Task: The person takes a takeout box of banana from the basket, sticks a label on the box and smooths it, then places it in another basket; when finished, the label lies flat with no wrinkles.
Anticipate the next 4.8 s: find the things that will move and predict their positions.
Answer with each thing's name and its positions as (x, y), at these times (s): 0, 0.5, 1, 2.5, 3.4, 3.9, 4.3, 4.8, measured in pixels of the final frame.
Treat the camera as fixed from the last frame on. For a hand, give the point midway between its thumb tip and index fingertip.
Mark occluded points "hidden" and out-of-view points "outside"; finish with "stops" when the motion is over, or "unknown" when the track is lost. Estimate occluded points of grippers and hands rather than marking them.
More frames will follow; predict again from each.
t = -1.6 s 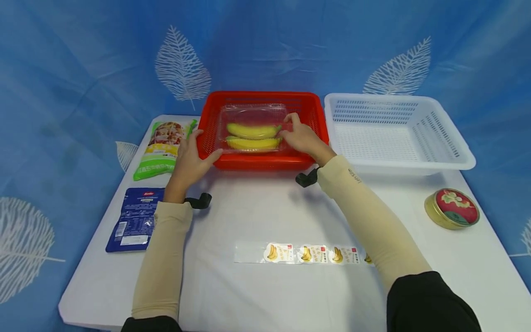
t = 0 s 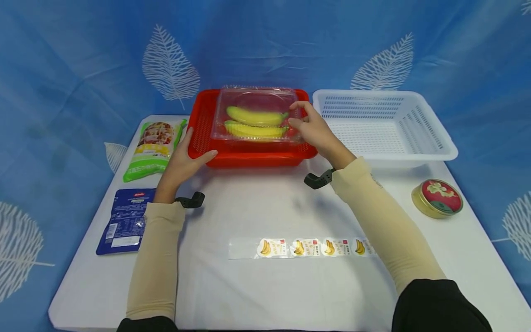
clear plastic box of bananas: (257, 115) (262, 117) (277, 138) (312, 195) stops
right hand: (291, 113) (303, 113) (327, 134) (358, 196) stops

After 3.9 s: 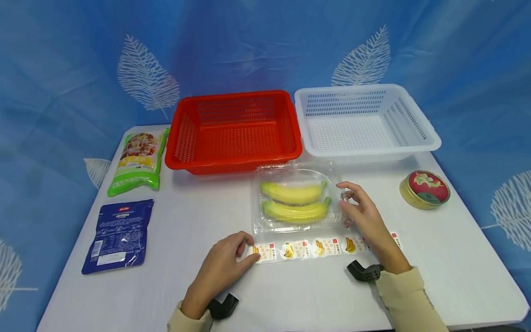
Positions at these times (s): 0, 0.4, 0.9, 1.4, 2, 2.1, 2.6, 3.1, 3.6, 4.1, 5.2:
white banana label sticker: (263, 253) (263, 252) (263, 250) (264, 251) (264, 250) (263, 250) (247, 242) (271, 210) (298, 190) stops
left hand: (257, 254) (258, 256) (259, 254) (259, 253) (259, 256) (258, 254) (244, 244) (267, 211) (294, 190) (295, 189) (267, 180)

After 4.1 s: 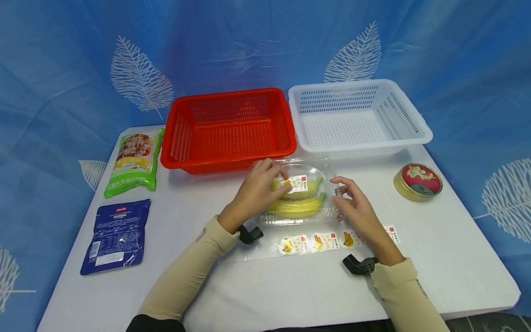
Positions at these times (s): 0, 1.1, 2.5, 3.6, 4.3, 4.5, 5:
clear plastic box of bananas: (293, 191) (293, 191) (294, 191) (312, 194) (308, 152) (309, 144) (325, 111)
white banana label sticker: (295, 184) (293, 184) (292, 185) (310, 188) (307, 146) (307, 137) (322, 101)
left hand: (290, 185) (262, 177) (264, 187) (274, 187) (272, 147) (273, 137) (291, 103)
right hand: (335, 189) (335, 188) (393, 140) stops

